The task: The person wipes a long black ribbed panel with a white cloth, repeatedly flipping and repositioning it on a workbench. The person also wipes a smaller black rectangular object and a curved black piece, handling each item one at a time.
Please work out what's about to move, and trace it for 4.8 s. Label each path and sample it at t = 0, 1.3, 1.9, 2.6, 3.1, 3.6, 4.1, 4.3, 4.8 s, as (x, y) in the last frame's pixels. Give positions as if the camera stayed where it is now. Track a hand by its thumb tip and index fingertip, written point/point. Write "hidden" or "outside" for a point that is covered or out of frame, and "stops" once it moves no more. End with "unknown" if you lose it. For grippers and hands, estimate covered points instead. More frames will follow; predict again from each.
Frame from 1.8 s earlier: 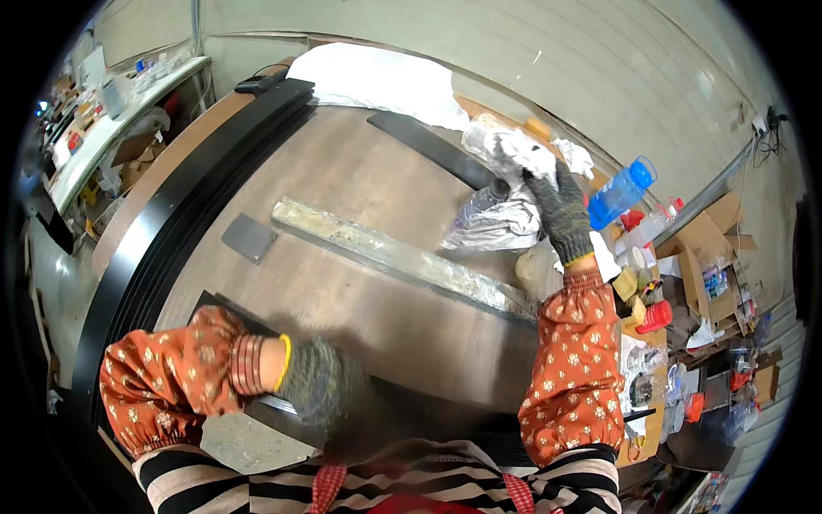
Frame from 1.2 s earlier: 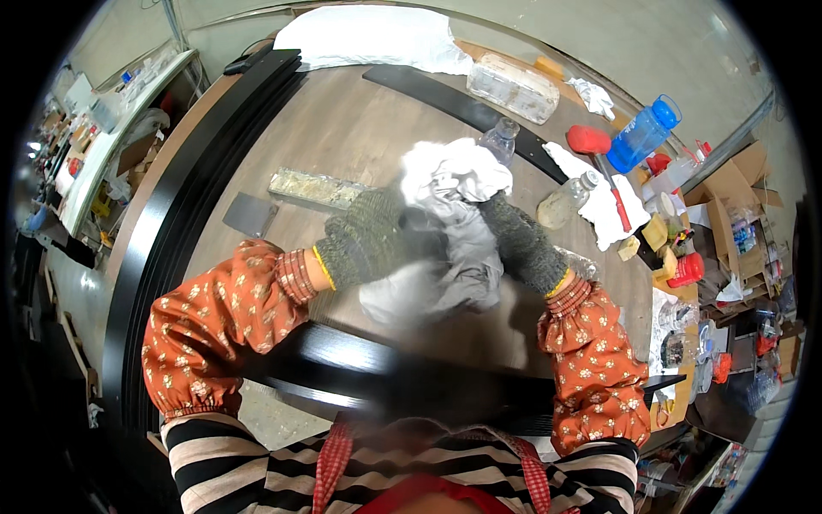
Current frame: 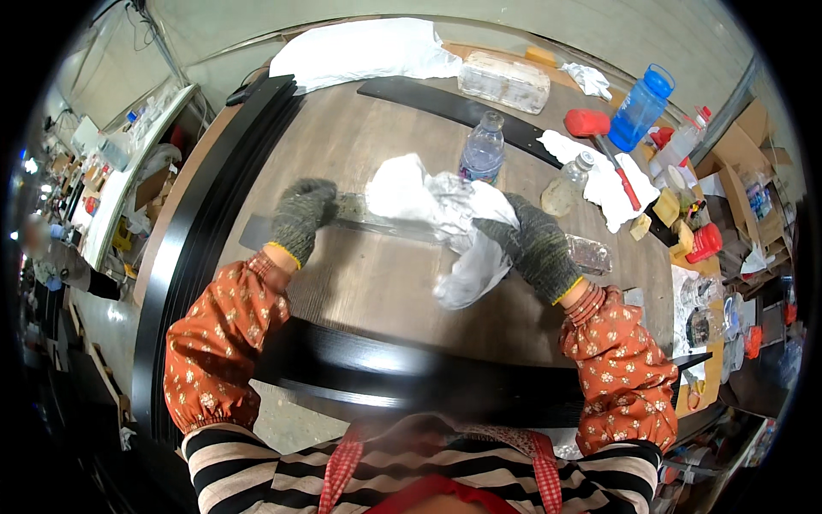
crumpled white wiping cloth: (450, 221) (459, 235) (531, 274) (523, 275) (533, 279) (533, 268) (543, 256) (562, 254) (674, 325)
clear plastic bottle with blue label: (483, 150) (483, 150) (478, 158) (482, 181) (492, 156) (492, 187) (438, 147) (461, 150) (453, 148)
long black ribbed panel: (430, 382) (430, 382) (430, 382) (430, 382) (430, 382) (430, 382) (430, 382) (430, 382) (483, 392)
left hand: (340, 191)/(337, 181) (428, 228)/(425, 175) (492, 174)/(475, 126) (470, 189)/(511, 157) (505, 207)/(539, 182) (481, 205)/(500, 155) (459, 159)/(444, 132) (449, 191)/(430, 163) (447, 423)/(478, 377)
right hand: (480, 222)/(487, 201) (473, 275)/(459, 237) (538, 280)/(528, 255) (531, 247)/(521, 237) (563, 222)/(531, 226) (545, 237)/(540, 207) (545, 261)/(567, 203) (564, 251)/(573, 202) (670, 340)/(694, 276)

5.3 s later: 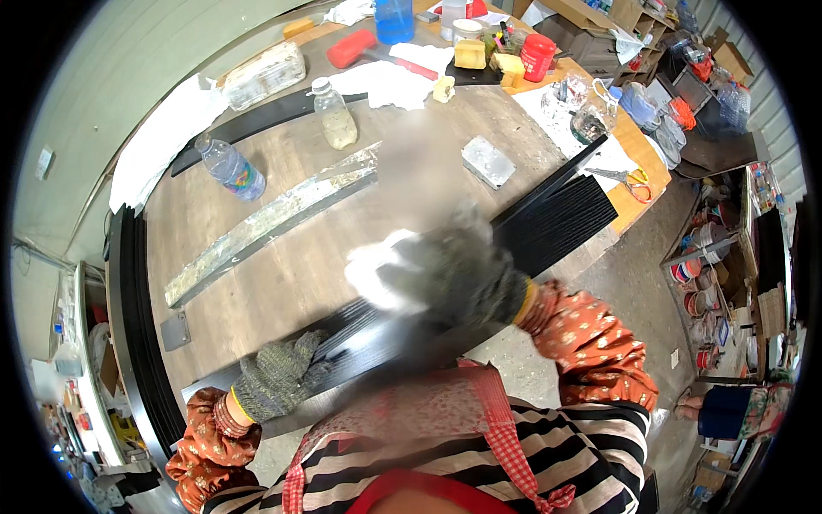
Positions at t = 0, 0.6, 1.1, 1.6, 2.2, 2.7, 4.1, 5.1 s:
crumpled white wiping cloth: (385, 270) (427, 241) (582, 120) (361, 296) (352, 301) (176, 437) (409, 280) (600, 138)
long black ribbed panel: (405, 315) (410, 305) (435, 287) (373, 323) (310, 343) (291, 349) (387, 308) (397, 280)
left hand: (327, 373)/(316, 333) (324, 368)/(306, 333) (322, 367)/(311, 325) (322, 364)/(314, 332) (174, 431)/(168, 415) (182, 416)/(179, 406) (177, 421)/(175, 423) (290, 394)/(259, 397)
right hand: (414, 298)/(385, 263) (438, 255)/(429, 226) (590, 132)/(596, 114) (401, 294)/(375, 262) (411, 286)/(389, 246) (218, 413)/(191, 407) (435, 273)/(409, 250) (595, 159)/(601, 123)

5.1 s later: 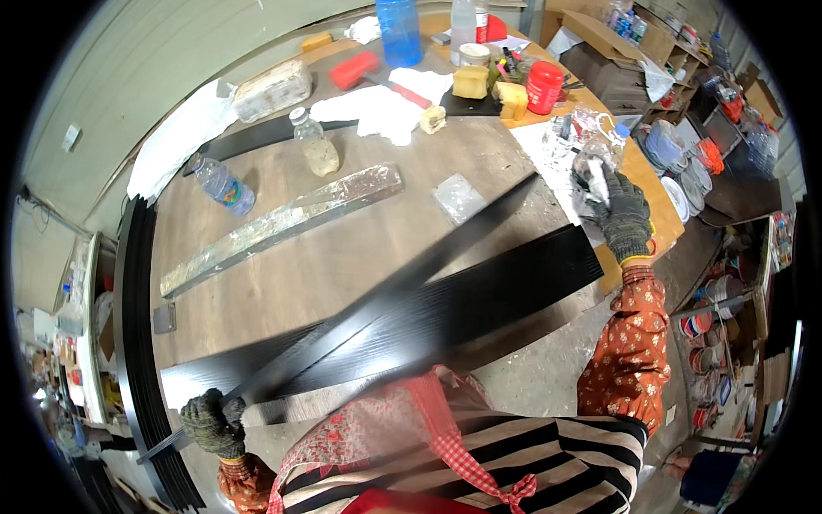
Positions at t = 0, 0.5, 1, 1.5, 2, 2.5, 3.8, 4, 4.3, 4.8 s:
crumpled white wiping cloth: (592, 182) (578, 209) (578, 209) (578, 209) (578, 209) (578, 209) (578, 209) (578, 209) hidden hidden
long black ribbed panel: (366, 308) (335, 292) (331, 309) (320, 316) (314, 327) (304, 339) (301, 343) (254, 375) (234, 383) (208, 398)
gray and black rectangular sanding block: (459, 199) (453, 196) (361, 247) (506, 152) (423, 218) (436, 207) (427, 209) (439, 202) (379, 226) (201, 385)
left hand: (239, 396)/(215, 392) (235, 424)/(222, 426) (240, 414)/(222, 413) (234, 380)/(228, 393) (271, 332)/(258, 323) (205, 413)/(186, 410) (281, 365)/(256, 340) (188, 423)/(179, 426) (191, 426)/(191, 432) (209, 415)/(201, 416)
right hand: (590, 205)/(601, 164) (453, 213)/(461, 172) (389, 269)/(360, 222) (501, 162)/(512, 126) (437, 220)/(423, 187) (464, 200)/(438, 191) (459, 211)/(441, 187) (465, 214)/(462, 181) (407, 223)/(397, 205) (227, 386)/(196, 364)

